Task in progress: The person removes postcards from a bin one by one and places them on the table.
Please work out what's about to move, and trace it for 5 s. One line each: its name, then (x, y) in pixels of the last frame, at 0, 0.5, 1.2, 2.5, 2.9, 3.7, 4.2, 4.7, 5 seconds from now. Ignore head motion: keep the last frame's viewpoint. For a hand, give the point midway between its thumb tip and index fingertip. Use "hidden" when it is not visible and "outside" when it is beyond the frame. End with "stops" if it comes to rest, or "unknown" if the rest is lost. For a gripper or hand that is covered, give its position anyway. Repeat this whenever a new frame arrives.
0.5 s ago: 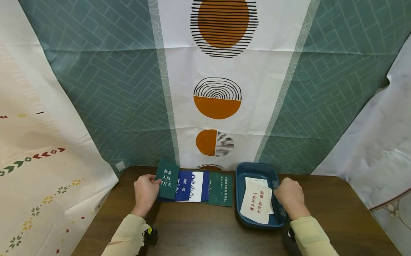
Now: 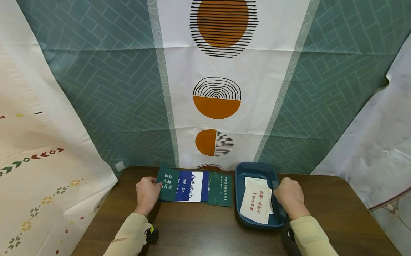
left hand: (157, 183) (156, 186) (165, 173) (254, 192) (257, 200) (254, 206) (252, 204) (251, 204) (252, 199)

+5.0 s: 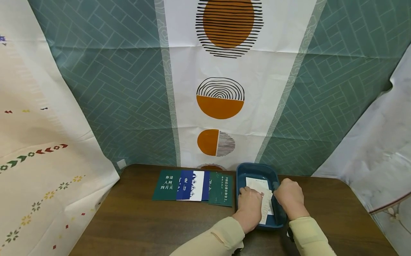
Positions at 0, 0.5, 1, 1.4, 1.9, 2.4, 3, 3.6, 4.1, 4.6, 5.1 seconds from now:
cream postcard with two columns of red text: (260, 202) (261, 202) (260, 200) (257, 194) (245, 183) (227, 174) (196, 166) (173, 168) (163, 174) (162, 179) (161, 182)
left hand: (253, 200) (253, 202) (253, 198) (248, 190) (234, 181) (216, 172) (184, 165) (162, 167) (152, 173) (151, 177) (150, 184)

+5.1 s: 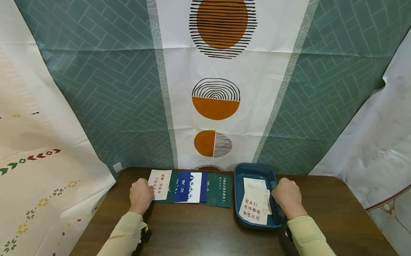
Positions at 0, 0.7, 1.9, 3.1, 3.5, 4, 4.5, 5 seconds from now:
cream postcard with three rows of red text: (254, 205) (254, 205) (261, 202) (259, 203) (259, 203) (259, 202) (258, 199) (232, 175)
left hand: (147, 187) (167, 169) (259, 201) (251, 209) (250, 208) (250, 204) (248, 198) (223, 176)

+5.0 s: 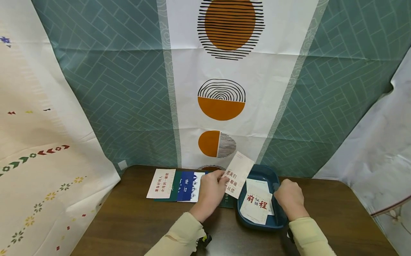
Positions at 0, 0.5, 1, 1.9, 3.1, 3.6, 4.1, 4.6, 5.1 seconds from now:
cream postcard with three rows of red text: (236, 175) (204, 167) (173, 164) (153, 182) (149, 183) stops
left hand: (227, 176) (193, 169) (161, 168) (140, 186) (178, 161) (233, 178) (259, 196) (259, 207) (256, 211)

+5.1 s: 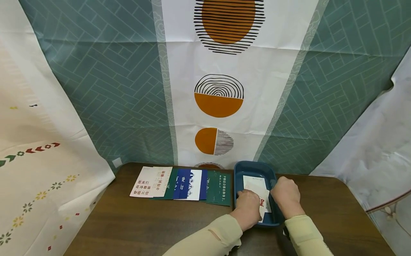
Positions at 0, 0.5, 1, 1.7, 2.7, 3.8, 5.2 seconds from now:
cream postcard with two large red characters: (259, 202) (259, 202) (260, 201) (259, 198) (221, 166) (159, 166) (143, 182)
left hand: (253, 209) (251, 205) (249, 201) (250, 199) (210, 167) (146, 168) (128, 188)

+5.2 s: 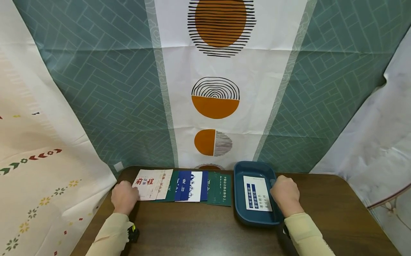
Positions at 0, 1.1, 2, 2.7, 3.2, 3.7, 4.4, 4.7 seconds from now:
white postcard with two blue stripes: (257, 193) (257, 193) (258, 193) (258, 193) (259, 192) (252, 175) (199, 155) (173, 157)
left hand: (130, 191) (251, 188) (255, 197) (250, 197) (252, 194) (240, 176) (188, 160) (162, 163)

